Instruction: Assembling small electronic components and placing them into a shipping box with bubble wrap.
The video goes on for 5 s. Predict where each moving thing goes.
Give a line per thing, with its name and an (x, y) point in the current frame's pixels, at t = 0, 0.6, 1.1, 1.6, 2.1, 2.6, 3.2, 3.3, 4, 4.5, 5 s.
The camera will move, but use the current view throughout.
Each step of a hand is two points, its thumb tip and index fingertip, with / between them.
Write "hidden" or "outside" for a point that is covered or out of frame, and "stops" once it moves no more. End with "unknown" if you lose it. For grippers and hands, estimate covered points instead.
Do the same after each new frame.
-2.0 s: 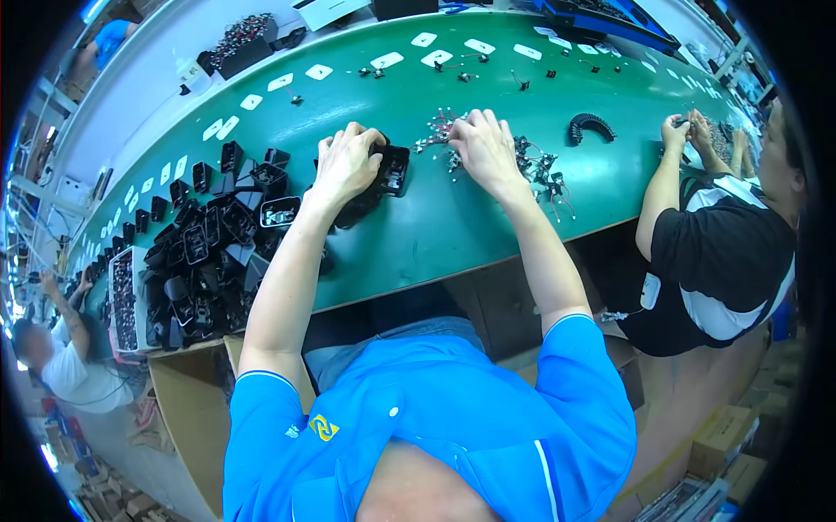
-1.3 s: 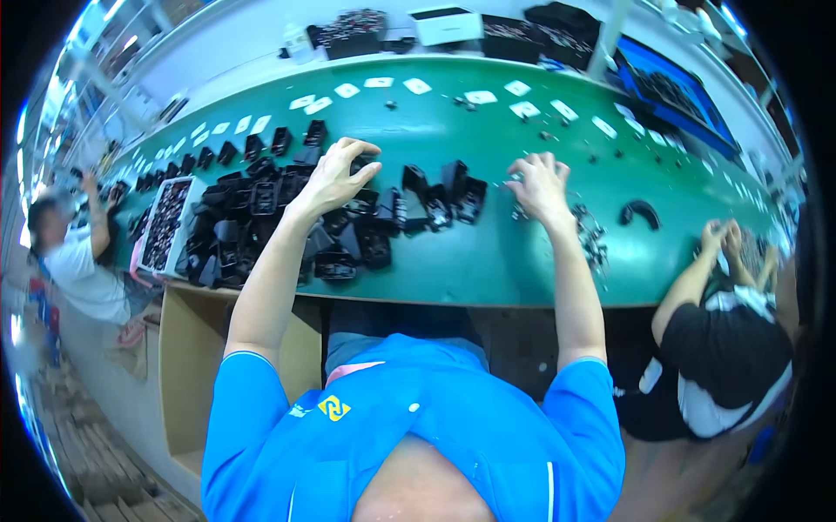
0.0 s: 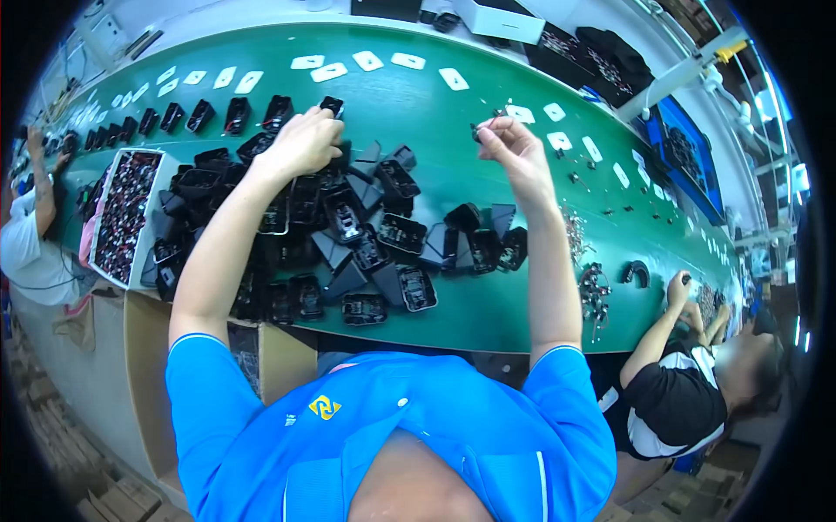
black plastic housing: hidden (253, 243) (230, 401) (244, 416) (245, 414) (241, 401) (236, 402) (236, 406) (429, 318) (468, 224) (479, 220)
small wired component: (478, 133) (509, 233) hidden hidden hidden hidden (516, 268) (510, 270) (508, 283) (454, 242) hidden
left hand: (332, 150)/(328, 141) (253, 254)/(225, 214) (237, 401)/(205, 382) (231, 406)/(204, 388) (230, 404)/(204, 384) (225, 396)/(198, 378) (233, 408)/(206, 389) (234, 413)/(209, 392) (431, 274)/(434, 241) (429, 207)/(451, 188) (483, 243)/(474, 196)
right hand: (479, 134)/(479, 136) (515, 240)/(513, 232) (516, 272)/(520, 263) (527, 256)/(533, 248) (527, 251)/(533, 241) (527, 255)/(532, 248) (524, 272)/(526, 266) (522, 277)/(525, 271) (516, 295)/(521, 280) (461, 250)/(462, 240) (463, 237)/(472, 236)

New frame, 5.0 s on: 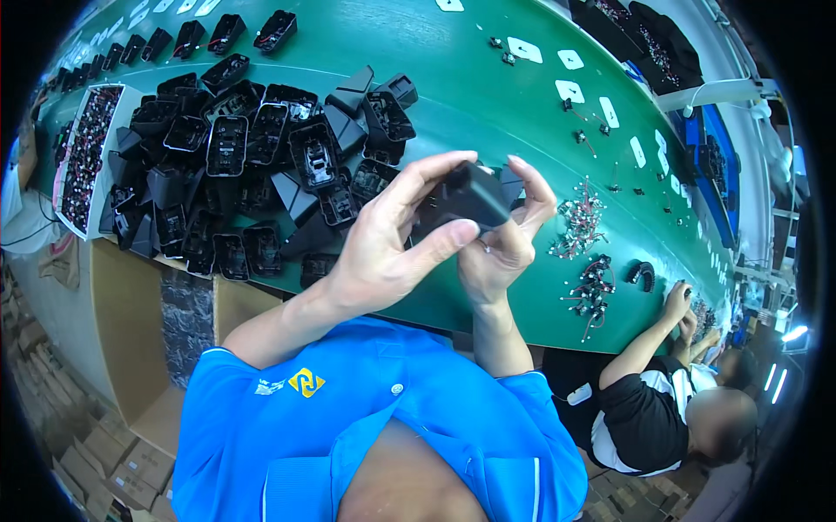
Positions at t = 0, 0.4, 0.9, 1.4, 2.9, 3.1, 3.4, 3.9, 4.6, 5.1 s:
black plastic housing: (464, 202) (289, 134) (301, 32) (281, 29) stops
black plastic housing: hidden hidden hidden (229, 92) (258, 109) (266, 117) (273, 148) (310, 171) (332, 25) (358, 41)
small wired component: hidden hidden hidden hidden (300, 209) (324, 170) (341, 166) hidden hidden hidden
left hand: (469, 228)/(466, 158) (380, 164)/(389, 119) (259, 133)/(247, 102) (266, 129)/(259, 118) (314, 143)/(342, 96) (319, 143)/(343, 86) (304, 150)/(319, 92) (358, 199)/(342, 129) (228, 43)/(214, 31) (234, 67)/(221, 69)
right hand: (445, 209)/(457, 211) (375, 184)/(387, 153) (331, 63)/(342, 42) (449, 19)/(463, 11) (324, 199)/(307, 197) (345, 182)/(332, 179) (363, 174)/(351, 169) (379, 183)/(384, 173) (348, 59)/(363, 40) (361, 70)/(379, 48)

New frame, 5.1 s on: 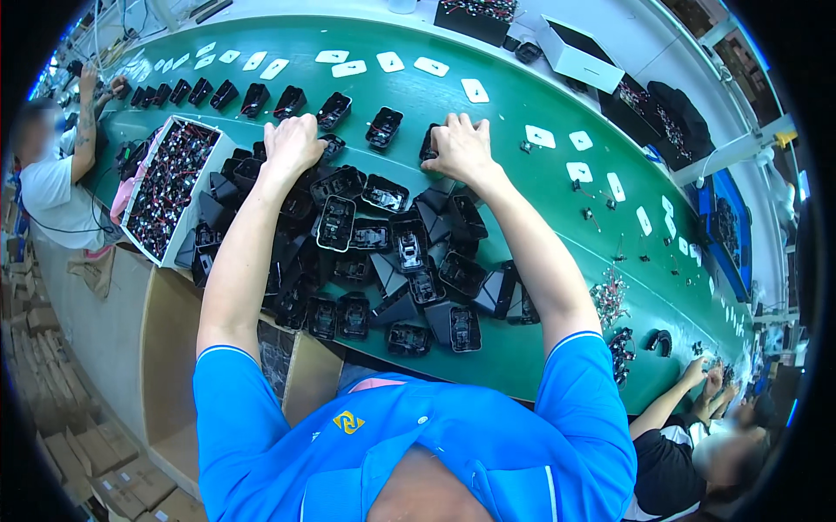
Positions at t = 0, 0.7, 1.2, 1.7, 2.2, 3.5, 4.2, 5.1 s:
black plastic housing: (327, 147) (336, 139) (315, 217) (421, 242) (477, 240) (483, 161) stops
black plastic housing: (336, 223) (336, 223) (336, 223) (336, 223) (336, 223) (337, 226) (346, 219) (387, 228)
small wired component: (525, 146) (519, 143) (523, 149) (447, 230) (457, 256) hidden hidden hidden
left hand: (319, 143)/(306, 142) (316, 130)/(318, 106) (322, 215)/(346, 177) (399, 212)/(404, 170) (446, 242)/(434, 190) (341, 227)/(321, 207) (331, 210)/(328, 187) (366, 222)/(404, 196)
right hand: (427, 164)/(441, 145) (522, 151)/(517, 143) (522, 151)/(524, 147) (458, 236)/(455, 230) (459, 257)/(462, 251) (467, 176)/(477, 159) (549, 173)/(558, 175) (552, 184)/(552, 182)

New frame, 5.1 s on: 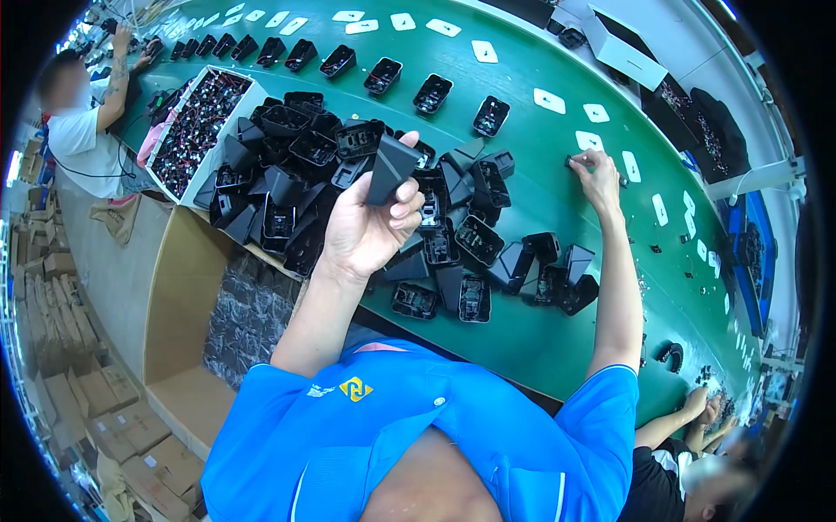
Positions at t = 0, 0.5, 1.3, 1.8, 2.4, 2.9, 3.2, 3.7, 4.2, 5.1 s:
black plastic housing: (393, 170) (474, 181) (547, 218) (555, 132) (553, 149) stops
black plastic housing: (359, 137) (359, 137) (359, 137) (365, 136) (372, 135) (396, 154) (460, 193) (531, 214) (552, 225) (582, 182)
small wired component: (571, 162) (461, 200) hidden hidden hidden hidden hidden hidden hidden hidden
small wired component: hidden hidden hidden (627, 180) (627, 180) (585, 179) (590, 173) (526, 232) hidden hidden
left hand: (374, 164)/(414, 143) (435, 176)/(449, 139) (499, 240)/(496, 183) (399, 131)/(391, 88) (359, 138)/(357, 124) (381, 145)/(420, 136) (445, 178)/(481, 160) (486, 185)/(509, 154) (527, 241)/(514, 173) (502, 190)/(496, 159)
right hand: (578, 164)/(578, 163) (478, 212)/(477, 203) (500, 226)/(511, 219) (524, 144)/(538, 129) (577, 162)/(582, 146) (586, 182)/(586, 177) (592, 181)/(591, 175) (510, 238)/(513, 232) (521, 238)/(525, 229) (541, 194)/(557, 178)

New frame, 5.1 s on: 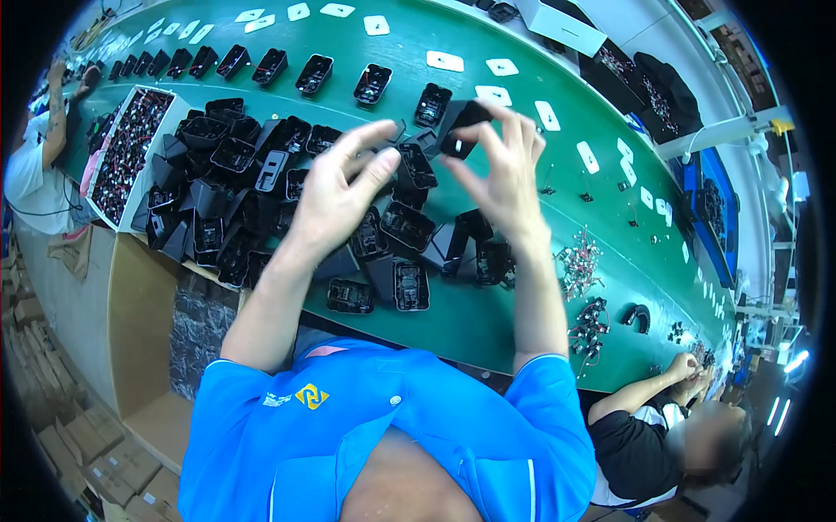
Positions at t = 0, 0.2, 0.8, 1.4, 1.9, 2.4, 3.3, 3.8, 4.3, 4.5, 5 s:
black plastic housing: (464, 128) (485, 125) (493, 132) (478, 129) stops
black plastic housing: hidden hidden (404, 122) (355, 157) (353, 176) (373, 205) (436, 188) (532, 146) (535, 160) (525, 155) (525, 155)
black plastic housing: hidden (430, 145) (430, 145) (430, 145) (430, 145) (430, 145) (430, 145) (430, 145) (437, 144) (436, 143) (448, 116)
small wired component: hidden hidden hidden (531, 123) (510, 103) (400, 202) hidden hidden hidden hidden hidden
small wired component: hidden hidden hidden hidden hidden hidden (545, 192) (545, 192) (553, 194) (556, 194) (600, 204)
left hand: (394, 158)/(391, 130) (382, 135)/(372, 114) (390, 135)/(377, 128) (316, 133)/(374, 139) (343, 160)/(382, 142) (358, 168)/(384, 139) (415, 211)/(422, 165) (413, 161)/(409, 131) (444, 149)/(414, 127) (442, 153)/(415, 132) (417, 90)/(446, 101)
right hand: (449, 160)/(462, 141) (474, 147)/(485, 130) (481, 143)/(490, 127) (532, 126)/(533, 127) (513, 105)/(513, 106) (404, 211)/(400, 199) (411, 222)/(419, 195) (502, 164)/(514, 149) (522, 168)/(535, 157) (527, 176)/(539, 175) (551, 176)/(552, 176)

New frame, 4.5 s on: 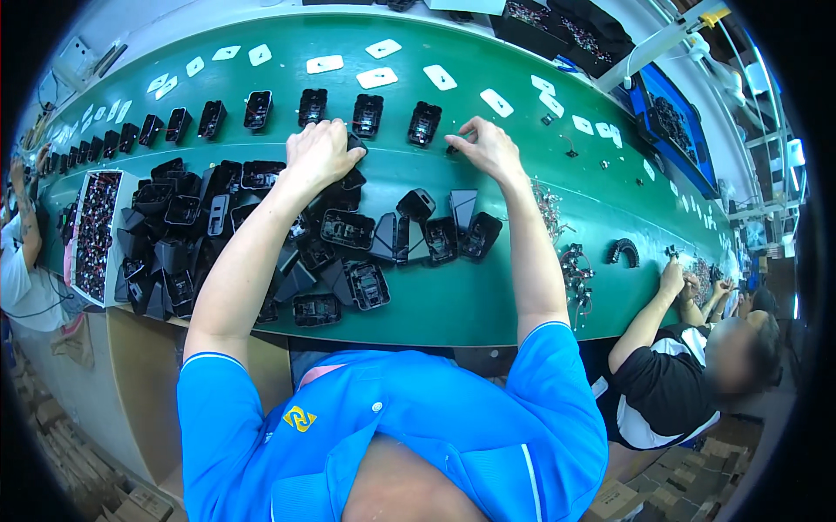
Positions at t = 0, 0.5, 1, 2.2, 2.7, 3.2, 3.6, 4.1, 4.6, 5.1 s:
black plastic housing: (353, 144) (335, 117) (315, 192) (362, 187) (391, 187) (465, 124) (463, 134) stops
black plastic housing: (347, 171) (347, 171) (347, 171) (347, 171) (347, 171) (347, 171) (357, 170) (355, 164) (360, 129) (352, 170)
small wired component: (452, 149) (468, 137) (309, 228) hidden hidden hidden hidden hidden hidden hidden
small wired component: hidden hidden hidden hidden hidden hidden hidden (481, 132) (504, 144) (500, 118)
left hand: (358, 150)/(330, 140) (293, 106)/(330, 104) (297, 171)/(345, 154) (365, 204)/(333, 147) (398, 231)/(371, 165) (353, 171)/(339, 141) (352, 164)/(357, 148) (351, 170)/(364, 166) (348, 143)/(364, 131) (335, 182)/(354, 158)
right hand: (452, 145)/(465, 141) (467, 136)/(470, 136) (395, 214)/(402, 199) (381, 215)/(374, 202) (385, 218)/(383, 199) (456, 145)/(465, 128) (455, 154)/(463, 138) (491, 124)/(504, 129) (505, 144)/(506, 141) (499, 140)/(500, 134)

